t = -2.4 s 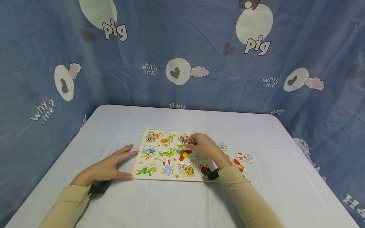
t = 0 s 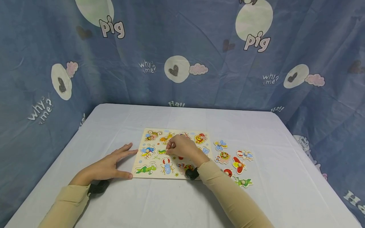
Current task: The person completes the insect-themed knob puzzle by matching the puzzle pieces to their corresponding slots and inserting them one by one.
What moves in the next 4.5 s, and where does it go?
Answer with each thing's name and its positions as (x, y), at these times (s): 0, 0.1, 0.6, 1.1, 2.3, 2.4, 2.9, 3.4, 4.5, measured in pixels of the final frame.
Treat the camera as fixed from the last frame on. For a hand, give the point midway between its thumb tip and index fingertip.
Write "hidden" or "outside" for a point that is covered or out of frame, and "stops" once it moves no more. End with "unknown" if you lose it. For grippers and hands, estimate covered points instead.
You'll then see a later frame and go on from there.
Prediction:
right hand: (162, 152) (162, 152) (172, 151) (194, 151) (228, 157) (229, 158) (232, 163) (235, 166) (235, 161)

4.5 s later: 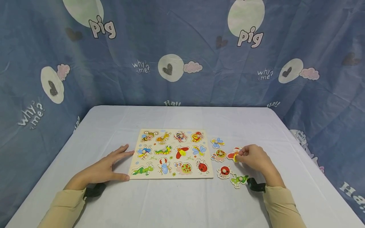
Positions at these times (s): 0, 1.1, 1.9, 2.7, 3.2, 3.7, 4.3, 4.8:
red-winged firefly puzzle piece: (236, 156) (232, 151) (211, 148) (190, 150) (182, 152) stops
right hand: (232, 158) (228, 152) (206, 148) (186, 148) (179, 150) (177, 151) stops

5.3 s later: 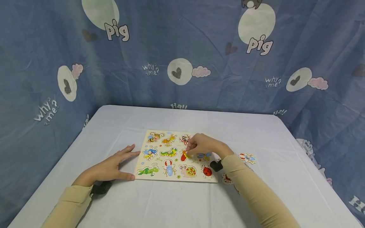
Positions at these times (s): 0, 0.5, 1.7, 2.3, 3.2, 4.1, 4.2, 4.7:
right hand: (182, 154) (190, 149) (216, 147) (216, 148) (219, 145) stops

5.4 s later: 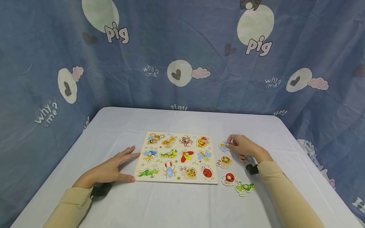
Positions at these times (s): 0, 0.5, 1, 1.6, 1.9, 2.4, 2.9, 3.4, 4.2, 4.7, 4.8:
blue dragonfly puzzle piece: (225, 146) (224, 148) (218, 149) (208, 154) (205, 155) stops
right hand: (221, 145) (220, 146) (215, 149) (206, 153) (203, 155) (202, 156) (201, 157) (201, 158) (214, 150) (229, 160) (231, 164)

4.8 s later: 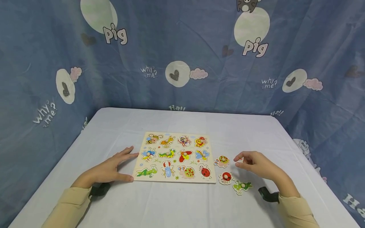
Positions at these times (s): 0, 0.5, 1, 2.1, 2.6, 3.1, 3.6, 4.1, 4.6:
green mantis puzzle piece: (242, 187) (242, 187) (241, 187) (245, 179) (247, 177) (247, 176) (246, 174) stops
right hand: (229, 163) (235, 181) (236, 185) (239, 179) (239, 177) (241, 178) (241, 174) stops

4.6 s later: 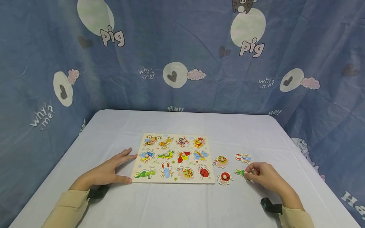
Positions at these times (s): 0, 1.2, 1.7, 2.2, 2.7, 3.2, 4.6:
green mantis puzzle piece: (244, 173) (211, 157) (196, 156) (182, 158) (170, 161) (159, 164) (144, 172)
right hand: (238, 174) (208, 159) (192, 157) (178, 158) (167, 161) (156, 164) (142, 172)

